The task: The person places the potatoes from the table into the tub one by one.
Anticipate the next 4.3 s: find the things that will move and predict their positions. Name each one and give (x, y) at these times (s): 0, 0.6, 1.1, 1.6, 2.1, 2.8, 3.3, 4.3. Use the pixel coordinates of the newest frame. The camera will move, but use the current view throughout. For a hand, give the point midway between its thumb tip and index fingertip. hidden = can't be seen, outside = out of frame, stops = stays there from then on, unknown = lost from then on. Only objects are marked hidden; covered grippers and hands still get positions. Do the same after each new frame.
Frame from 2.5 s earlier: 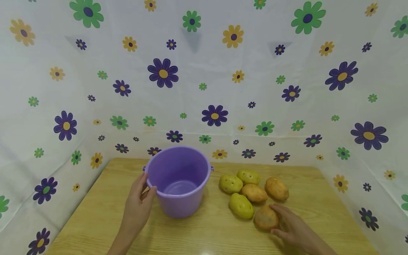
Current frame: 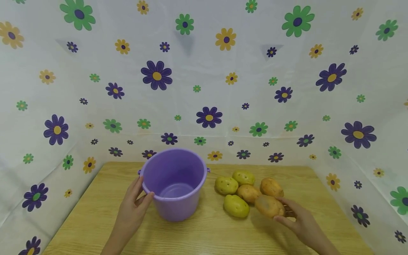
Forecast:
brown potato with a dark patch: (269, 207) (272, 191) (274, 179) (257, 175) (233, 171) (198, 171) (173, 175) (161, 184)
right hand: (273, 204) (276, 191) (279, 179) (262, 175) (240, 170) (206, 169) (182, 172) (170, 179)

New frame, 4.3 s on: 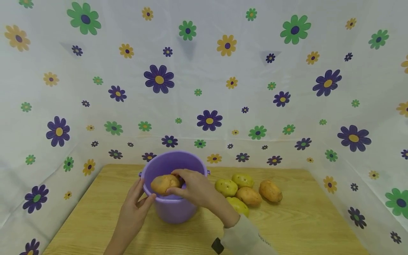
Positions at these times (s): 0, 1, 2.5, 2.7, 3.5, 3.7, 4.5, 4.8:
brown potato with a dark patch: (165, 184) (169, 196) stops
right hand: (171, 181) (182, 175) (243, 168) (253, 168) (283, 174) (282, 176) (278, 185) (275, 188)

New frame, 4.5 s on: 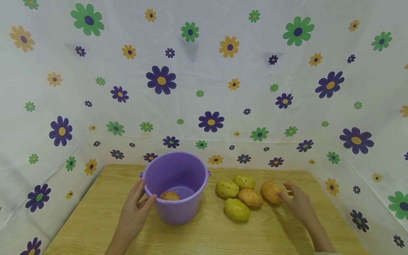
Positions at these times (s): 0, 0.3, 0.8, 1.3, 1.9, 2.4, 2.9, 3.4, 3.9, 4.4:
brown oval potato: (271, 193) (271, 192) (271, 192) (271, 192) (272, 192) (274, 187) (279, 176) (285, 163) (284, 163) (272, 162)
right hand: (279, 186) (276, 189) (274, 191) (274, 191) (274, 191) (276, 186) (279, 175) (286, 164) (286, 164) (274, 161)

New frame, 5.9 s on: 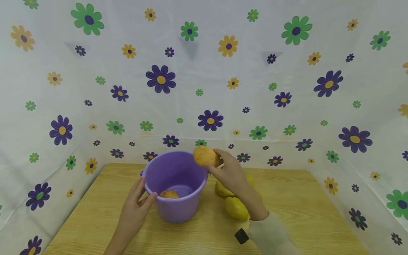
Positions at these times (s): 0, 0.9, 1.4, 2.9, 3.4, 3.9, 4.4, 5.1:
brown oval potato: (207, 157) (176, 164) (187, 190) stops
right hand: (210, 157) (182, 164) (180, 168) (209, 162) (227, 162) (249, 165) (263, 168) (260, 178)

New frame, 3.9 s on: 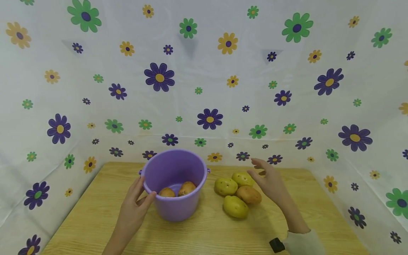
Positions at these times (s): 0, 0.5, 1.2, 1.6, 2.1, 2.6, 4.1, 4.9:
elongated brown potato: (249, 195) (249, 195) (249, 195) (249, 195) (248, 194) (249, 195) (252, 189) (258, 173)
right hand: (249, 164) (263, 167) (259, 177) (255, 188) (253, 194) (253, 195) (256, 188) (260, 173)

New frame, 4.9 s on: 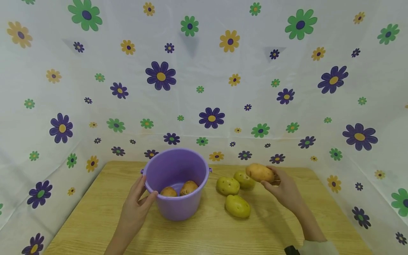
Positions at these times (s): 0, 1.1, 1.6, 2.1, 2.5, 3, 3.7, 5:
elongated brown potato: (260, 173) (262, 164) (248, 162) (226, 159) (209, 158) (186, 160) (174, 162) (175, 182)
right hand: (262, 173) (265, 164) (252, 164) (231, 159) (213, 158) (190, 160) (180, 162) (191, 160)

